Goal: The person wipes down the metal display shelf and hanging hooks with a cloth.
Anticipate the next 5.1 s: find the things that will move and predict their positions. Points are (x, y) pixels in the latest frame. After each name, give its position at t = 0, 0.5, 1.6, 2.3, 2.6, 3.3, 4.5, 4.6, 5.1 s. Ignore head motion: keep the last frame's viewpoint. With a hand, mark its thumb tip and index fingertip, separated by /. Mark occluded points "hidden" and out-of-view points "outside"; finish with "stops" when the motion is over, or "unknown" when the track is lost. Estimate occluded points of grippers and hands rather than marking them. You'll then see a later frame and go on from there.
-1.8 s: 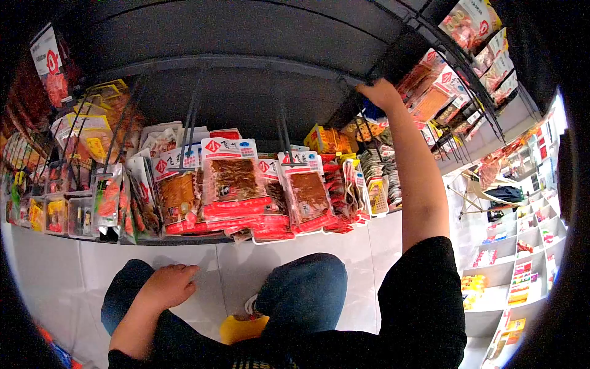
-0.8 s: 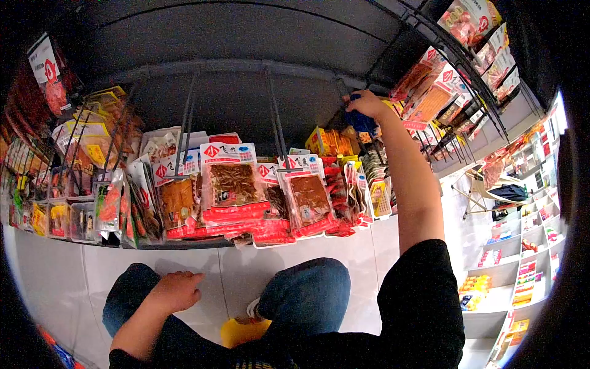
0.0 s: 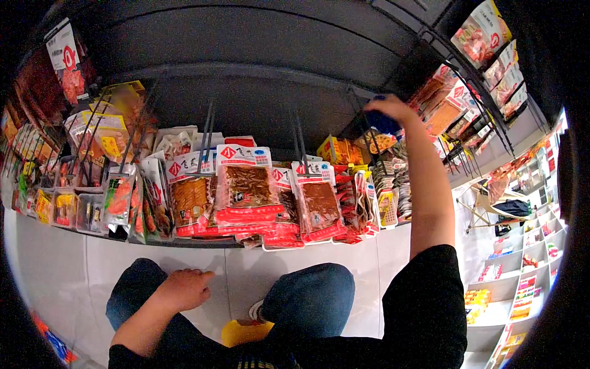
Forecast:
blue cleaning cloth: (381, 119) (362, 96) (321, 89) (274, 72) (298, 81) (237, 84) (158, 86) (151, 86) (126, 74)
left hand: (205, 289)/(206, 274) (208, 286)/(211, 271) (192, 299)/(193, 285) (194, 301)/(197, 286) (186, 308)/(189, 290) (182, 317)/(185, 298) (190, 327)/(191, 310) (197, 331)/(199, 315) (189, 333)/(190, 311)
right hand: (374, 98)/(375, 98) (367, 89)/(361, 76) (327, 81)/(327, 66) (281, 71)/(267, 59) (296, 71)/(291, 59) (244, 67)/(238, 54) (152, 68)/(147, 58) (144, 69)/(137, 61) (132, 73)/(127, 65)

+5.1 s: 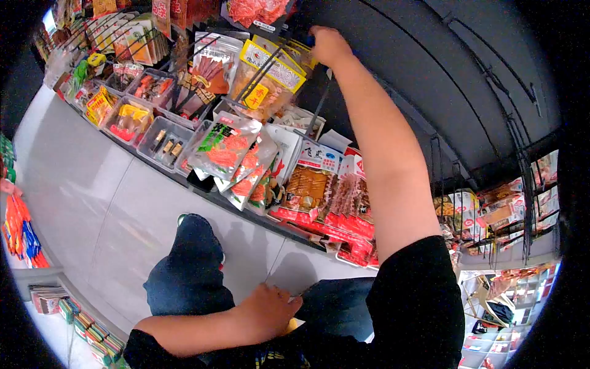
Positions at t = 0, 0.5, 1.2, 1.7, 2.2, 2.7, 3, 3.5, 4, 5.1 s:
blue cleaning cloth: (312, 40) (375, 72) (389, 102) (464, 154) (436, 145) (460, 222) (441, 295) (472, 273) (459, 173) (457, 231)
left hand: (281, 319)/(293, 297) (284, 313)/(293, 298) (291, 312)/(300, 292) (295, 309)/(307, 292) (292, 295)/(300, 278) (297, 291)/(305, 274) (297, 284)/(305, 269) (280, 284)/(285, 268) (287, 289)/(290, 271) (304, 306)/(313, 286)
right hand: (321, 44)/(316, 32) (388, 59)/(387, 47) (403, 99)/(395, 86) (482, 141)/(486, 138) (442, 132)/(446, 125) (474, 219)/(473, 211) (453, 292)/(459, 284) (484, 257)/(492, 254) (468, 176)/(469, 162) (456, 253)/(465, 235)

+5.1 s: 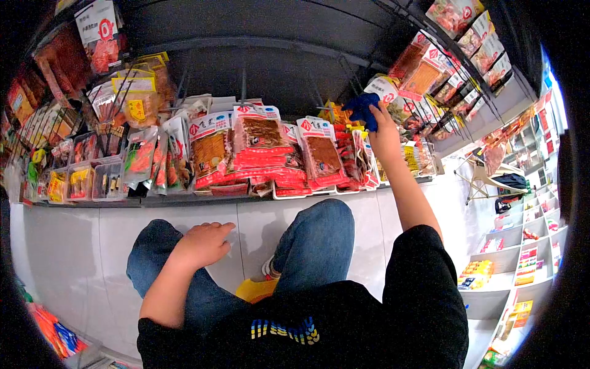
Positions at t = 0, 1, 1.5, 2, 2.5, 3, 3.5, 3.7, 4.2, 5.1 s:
blue cleaning cloth: (362, 109) (301, 52) (299, 71) (333, 95) (272, 113) (251, 58) (238, 81) (241, 98) (232, 130) (199, 56)
left hand: (227, 243)/(231, 223) (214, 238)/(217, 222) (218, 239)/(221, 223) (220, 240)/(225, 222) (221, 245)/(225, 228) (207, 240)/(208, 230) (209, 240)/(214, 224) (209, 238)/(210, 227) (212, 240)/(212, 229) (203, 240)/(205, 225)
right hand: (378, 130)/(373, 107) (297, 48)/(299, 35) (300, 74)/(296, 61) (331, 106)/(331, 89) (281, 95)/(268, 69) (241, 45)/(243, 33) (238, 93)/(236, 82) (242, 101)/(238, 93) (237, 146)/(224, 128) (181, 55)/(193, 45)

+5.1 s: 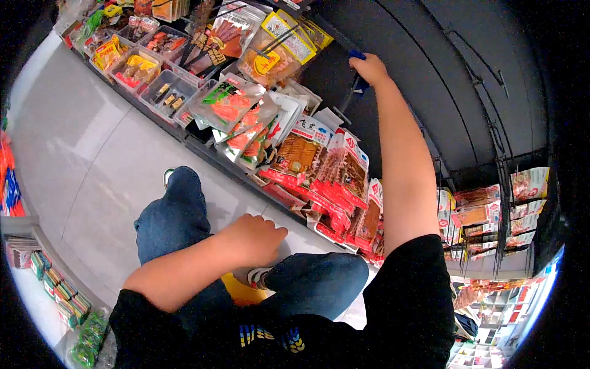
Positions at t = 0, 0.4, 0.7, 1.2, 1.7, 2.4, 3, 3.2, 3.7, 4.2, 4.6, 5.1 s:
blue cleaning cloth: (358, 72) (351, 94) (345, 108) (341, 107) (301, 192) (316, 243) (347, 251) (428, 210) (461, 48) (468, 82) (482, 129) (473, 139)
left hand: (271, 247)/(278, 232) (274, 243)/(279, 229) (279, 239)/(279, 226) (281, 238)/(281, 227) (281, 240)/(285, 225) (314, 265)/(309, 233) (346, 242)/(346, 228) (422, 204)/(430, 171) (482, 107)/(510, 91) (473, 111)/(500, 87) (471, 115)/(502, 86) (494, 84)/(520, 50)
right hand: (348, 57)/(357, 56) (341, 79)/(346, 79) (337, 105)/(341, 97) (328, 134)/(341, 111) (304, 206)/(310, 189) (317, 241)/(324, 224) (359, 242)/(368, 213) (455, 183)/(469, 163) (471, 46)/(471, 29) (471, 67)/(468, 42) (487, 95)/(487, 68) (483, 131)/(484, 104)

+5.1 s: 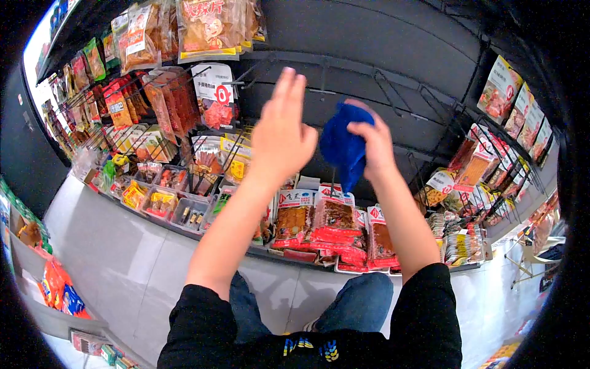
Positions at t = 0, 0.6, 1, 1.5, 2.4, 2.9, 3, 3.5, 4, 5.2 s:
blue cleaning cloth: (345, 143) (277, 68) (278, 73) (270, 94) (282, 148) (461, 138) (458, 129) (394, 84) (402, 111) (475, 131)
left hand: (291, 117)/(285, 72) (240, 118)/(239, 81) (240, 120)/(239, 82) (240, 125)/(237, 84) (242, 115)/(232, 75) (390, 148)/(411, 103) (407, 150)/(423, 107) (411, 146)/(423, 117) (412, 148)/(426, 117) (462, 171)/(478, 138)
right hand: (345, 132)/(339, 111) (282, 57)/(281, 39) (278, 60)/(272, 46) (261, 80)/(250, 68) (291, 128)/(273, 98) (474, 122)/(479, 99) (457, 111)/(461, 91) (399, 73)/(394, 58) (399, 102)/(391, 87) (479, 115)/(481, 101)

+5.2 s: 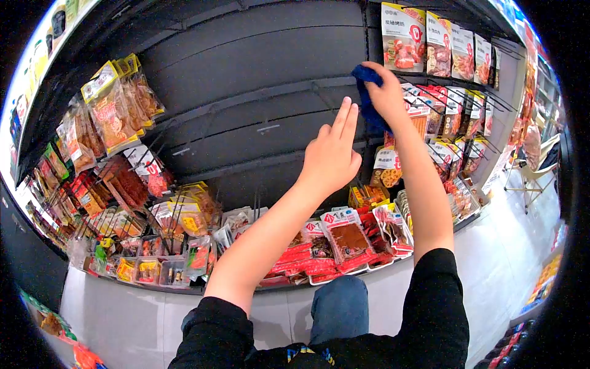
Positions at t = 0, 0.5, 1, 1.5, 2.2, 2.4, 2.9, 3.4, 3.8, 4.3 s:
blue cleaning cloth: (369, 97) (324, 102) (334, 112) (363, 137) (325, 101) (328, 107) (368, 127) (452, 104) (418, 124) (433, 63)
right hand: (364, 78)/(361, 62) (321, 85)/(309, 78) (337, 103)/(323, 96) (353, 118)/(338, 110) (326, 93)/(312, 84) (323, 93)/(311, 84) (361, 113)/(346, 96) (443, 88)/(439, 74) (407, 95)/(414, 98) (425, 39)/(422, 26)

